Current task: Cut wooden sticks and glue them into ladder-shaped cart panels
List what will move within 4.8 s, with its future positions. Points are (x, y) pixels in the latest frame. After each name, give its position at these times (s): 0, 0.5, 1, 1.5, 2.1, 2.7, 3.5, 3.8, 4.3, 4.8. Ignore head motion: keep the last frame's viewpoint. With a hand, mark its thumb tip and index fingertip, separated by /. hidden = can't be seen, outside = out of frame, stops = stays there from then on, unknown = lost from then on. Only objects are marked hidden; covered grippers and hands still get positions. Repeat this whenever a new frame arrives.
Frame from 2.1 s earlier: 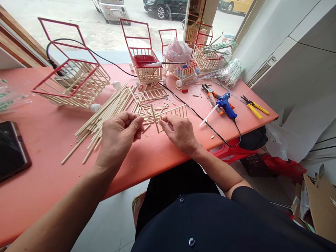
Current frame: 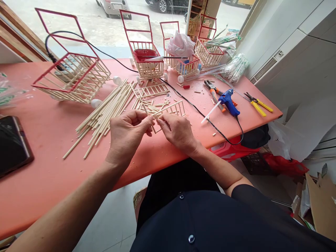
left hand: (155, 117)/(153, 122) (149, 114)/(144, 117) (161, 122)/(155, 122) (162, 124)/(157, 128) (161, 119)/(159, 127) (164, 129)/(156, 130) (164, 126)/(155, 128) (162, 121)/(155, 124) (155, 115)/(151, 122) (155, 118)/(147, 120)
right hand: (156, 119)/(160, 126) (187, 93)/(188, 93) (181, 104)/(184, 114) (181, 105)/(183, 115) (184, 105)/(186, 115) (183, 106)/(185, 116) (181, 108)/(184, 117) (182, 108)/(184, 117) (181, 112)/(183, 119) (186, 105)/(181, 116)

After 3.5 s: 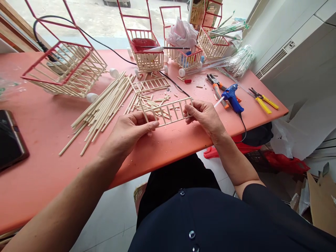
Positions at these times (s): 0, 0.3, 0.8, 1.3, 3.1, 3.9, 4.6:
ladder-shaped wooden stick panel with corner posts: (170, 113) (171, 112) (169, 115) (167, 115) (169, 94) (158, 94) (160, 96)
left hand: (164, 123)/(155, 125) (162, 117)/(155, 121) (155, 111)/(150, 118) (154, 114)/(147, 117) (155, 95)/(146, 98) (144, 94)/(137, 98) (144, 96)/(140, 100)

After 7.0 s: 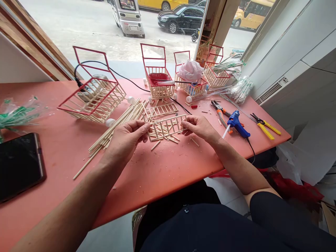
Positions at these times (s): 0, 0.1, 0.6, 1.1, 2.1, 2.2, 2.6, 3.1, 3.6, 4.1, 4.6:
left hand: (155, 127)/(150, 129) (155, 127)/(150, 129) (155, 127)/(150, 129) (154, 127)/(150, 129) (155, 123)/(150, 126) (155, 123)/(150, 127) (154, 121)/(151, 127) (159, 129)/(151, 130) (161, 131)/(148, 136) (152, 117)/(147, 125) (148, 115)/(139, 126)
right hand: (175, 123)/(182, 128) (174, 123)/(182, 128) (175, 123)/(183, 128) (173, 123)/(182, 127) (175, 120)/(183, 126) (175, 120)/(183, 126) (178, 112)/(181, 125) (174, 120)/(180, 127) (174, 120)/(180, 126) (178, 119)/(181, 125) (177, 117)/(182, 123)

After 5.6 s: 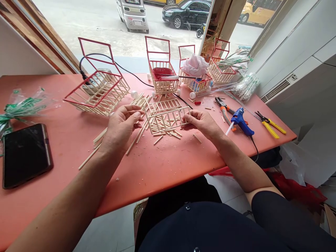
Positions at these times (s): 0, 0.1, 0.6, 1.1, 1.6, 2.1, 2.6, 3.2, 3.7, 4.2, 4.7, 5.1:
left hand: (144, 110)/(140, 111) (143, 110)/(142, 112) (155, 117)/(149, 121) (154, 117)/(150, 123) (156, 116)/(150, 123) (156, 118)/(150, 122) (156, 118)/(149, 121) (158, 118)/(149, 122) (157, 117)/(148, 121) stops

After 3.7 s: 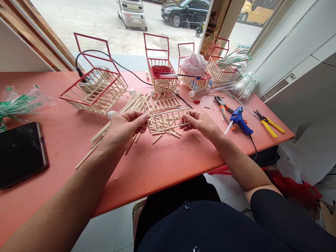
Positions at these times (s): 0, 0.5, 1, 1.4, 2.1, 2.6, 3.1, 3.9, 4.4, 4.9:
ladder-shaped wooden stick panel with corner posts: (169, 121) (167, 121) (168, 121) (168, 120) (174, 107) (179, 111) (181, 112) (177, 113) (179, 113) (183, 111)
left hand: (156, 116)/(147, 120) (155, 115)/(146, 119) (154, 117)/(147, 119) (154, 117)/(147, 118) (158, 115)/(151, 116) (166, 121)/(160, 122) (169, 123)/(162, 123) (165, 121)/(159, 121) (164, 122)/(159, 122) (167, 123)/(160, 124)
right hand: (177, 113)/(183, 121) (177, 114)/(181, 123) (177, 114)/(182, 122) (179, 113)/(182, 121) (168, 125)/(170, 126) (168, 124)/(170, 128) (168, 126)/(172, 130) (166, 132)/(171, 131) (168, 127)/(169, 130) (168, 126)/(174, 131)

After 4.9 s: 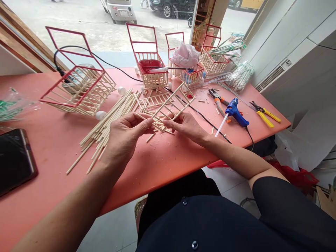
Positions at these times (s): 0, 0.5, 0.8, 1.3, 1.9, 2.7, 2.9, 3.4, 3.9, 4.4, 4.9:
ladder-shaped wooden stick panel with corner posts: (174, 106) (173, 107) (173, 107) (174, 108) (173, 107) (169, 104) (167, 107) (166, 110) (165, 112) (158, 120) (157, 133)
left hand: (158, 119)/(151, 121) (157, 119)/(152, 119) (157, 119)/(152, 119) (155, 121)/(153, 122) (157, 122)/(154, 121) (160, 120)/(154, 120) (158, 120)/(152, 120) (154, 121)/(149, 121) (154, 118)/(149, 118) (155, 121)/(148, 121) (157, 129)/(155, 130)
right hand: (158, 123)/(168, 127) (157, 123)/(166, 126) (158, 122)/(166, 126) (157, 125)/(166, 127) (157, 127)/(167, 127) (157, 125)/(165, 126) (156, 126)/(162, 127) (166, 109)/(170, 116) (166, 111)/(169, 118) (171, 106)/(173, 111) (164, 116)/(170, 121)

